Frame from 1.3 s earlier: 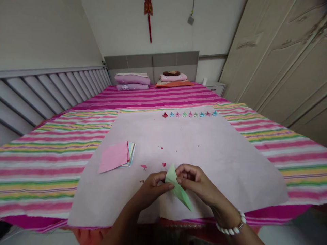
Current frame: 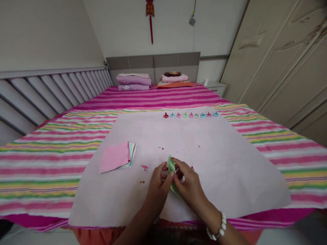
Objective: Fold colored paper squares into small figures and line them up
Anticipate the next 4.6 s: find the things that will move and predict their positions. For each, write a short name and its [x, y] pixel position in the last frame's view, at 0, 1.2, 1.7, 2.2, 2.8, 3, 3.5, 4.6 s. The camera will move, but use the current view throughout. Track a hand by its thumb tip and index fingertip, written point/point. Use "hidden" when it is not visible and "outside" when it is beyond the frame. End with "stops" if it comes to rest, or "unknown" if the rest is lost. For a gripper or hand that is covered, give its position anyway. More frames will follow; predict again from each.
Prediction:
light green folded paper: [172, 173] [173, 174] [170, 164] [167, 166] [173, 172] stops
left hand: [173, 172]/[169, 163] [168, 171]/[170, 166] [167, 167]/[168, 170] [168, 168]/[169, 174] [171, 172]/[166, 162] [171, 175]/[164, 163] [170, 174]/[167, 171] [171, 179]/[169, 172]
right hand: [176, 173]/[171, 159] [180, 168]/[176, 167] [172, 174]/[172, 172] [169, 180]/[173, 185] [175, 171]/[177, 175] [175, 170]/[178, 174] [176, 174]/[176, 161] [180, 177]/[178, 175]

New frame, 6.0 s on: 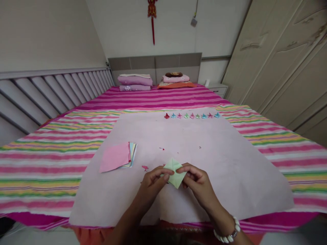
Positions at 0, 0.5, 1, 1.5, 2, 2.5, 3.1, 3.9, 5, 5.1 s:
light green folded paper: [175, 173] [171, 170] [173, 172] [174, 173] [174, 171] [174, 174] [175, 180] [177, 175] stops
left hand: [170, 176]/[175, 175] [172, 173]/[165, 165] [168, 170]/[160, 166] [173, 178]/[175, 171] [172, 176]/[175, 173] [171, 175]/[174, 173] [174, 176]/[175, 179] [173, 173]/[174, 180] [173, 173]/[170, 174] [171, 172]/[171, 170]
right hand: [181, 176]/[178, 173] [174, 180]/[176, 159] [177, 169]/[180, 175] [178, 173]/[179, 156] [176, 176]/[174, 169] [176, 173]/[174, 174] [175, 173]/[176, 178] [180, 164]/[177, 172] [173, 174]/[174, 175] [173, 172]/[174, 174]

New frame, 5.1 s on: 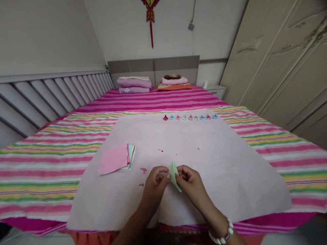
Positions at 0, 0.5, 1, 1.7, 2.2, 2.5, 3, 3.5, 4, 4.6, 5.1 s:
light green folded paper: [174, 176] [171, 170] [173, 173] [172, 174] [172, 175] [174, 177] [174, 175] [173, 170] [171, 171] [173, 177] [169, 177]
left hand: [170, 174]/[169, 172] [172, 173]/[173, 168] [168, 175]/[172, 167] [169, 174]/[173, 168] [171, 174]/[173, 167] [172, 175]/[175, 168] [174, 175]/[176, 169] [172, 171]/[171, 172] [171, 171]/[170, 174] [174, 173]/[171, 165] [168, 168]/[166, 170]
right hand: [171, 174]/[172, 176] [174, 173]/[170, 173] [176, 173]/[171, 169] [175, 172]/[168, 168] [177, 173]/[170, 168] [180, 172]/[174, 168] [179, 169]/[176, 168] [181, 164]/[174, 166] [175, 172]/[174, 172] [174, 171]/[174, 176] [174, 180]/[174, 172]

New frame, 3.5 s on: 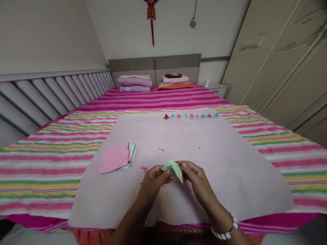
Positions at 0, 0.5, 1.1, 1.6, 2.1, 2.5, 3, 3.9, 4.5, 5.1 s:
light green folded paper: [173, 169] [171, 170] [173, 176] [169, 176] [172, 173] [171, 173] [169, 175] [163, 172] [163, 171] [169, 174]
left hand: [172, 170]/[172, 171] [172, 170]/[170, 173] [174, 172]/[171, 164] [168, 168]/[166, 170] [171, 176]/[168, 168] [170, 175]/[170, 171] [168, 176]/[168, 178] [163, 172]/[170, 172] [163, 170]/[164, 181] [168, 179]/[165, 167]
right hand: [182, 163]/[174, 165] [176, 171]/[174, 171] [175, 170]/[175, 176] [174, 179]/[174, 171] [176, 175]/[178, 169] [173, 177]/[176, 174] [174, 180]/[178, 179] [174, 182]/[173, 186] [172, 179]/[172, 176] [174, 173]/[175, 176]

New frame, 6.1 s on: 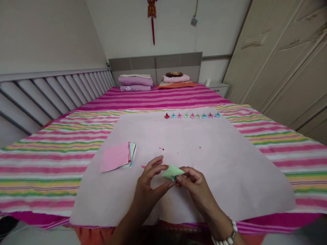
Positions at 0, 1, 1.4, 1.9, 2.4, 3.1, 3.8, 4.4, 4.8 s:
left hand: [171, 183]/[168, 168] [170, 178]/[171, 177] [170, 175]/[173, 175] [168, 179]/[175, 178] [174, 183]/[167, 172] [172, 177]/[172, 172] [169, 174]/[172, 173] [168, 173]/[170, 173] [174, 176]/[169, 165]

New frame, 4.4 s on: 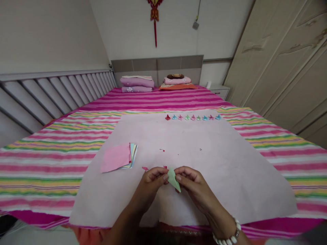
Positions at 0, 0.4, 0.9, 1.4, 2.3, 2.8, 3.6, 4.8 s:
light green folded paper: [173, 180] [175, 173] [174, 178] [175, 176] [174, 175] [172, 176] [172, 174] [172, 177]
left hand: [169, 174]/[170, 175] [175, 177]/[170, 166] [171, 176]/[174, 171] [172, 178]/[175, 172] [173, 171]/[174, 176] [171, 169]/[171, 178] [171, 176]/[167, 172] [168, 177]/[170, 177]
right hand: [175, 175]/[173, 176] [175, 173]/[175, 175] [175, 175]/[173, 172] [179, 173]/[176, 170] [167, 181]/[172, 183] [168, 178]/[169, 189] [175, 176]/[175, 170] [175, 179]/[176, 177]

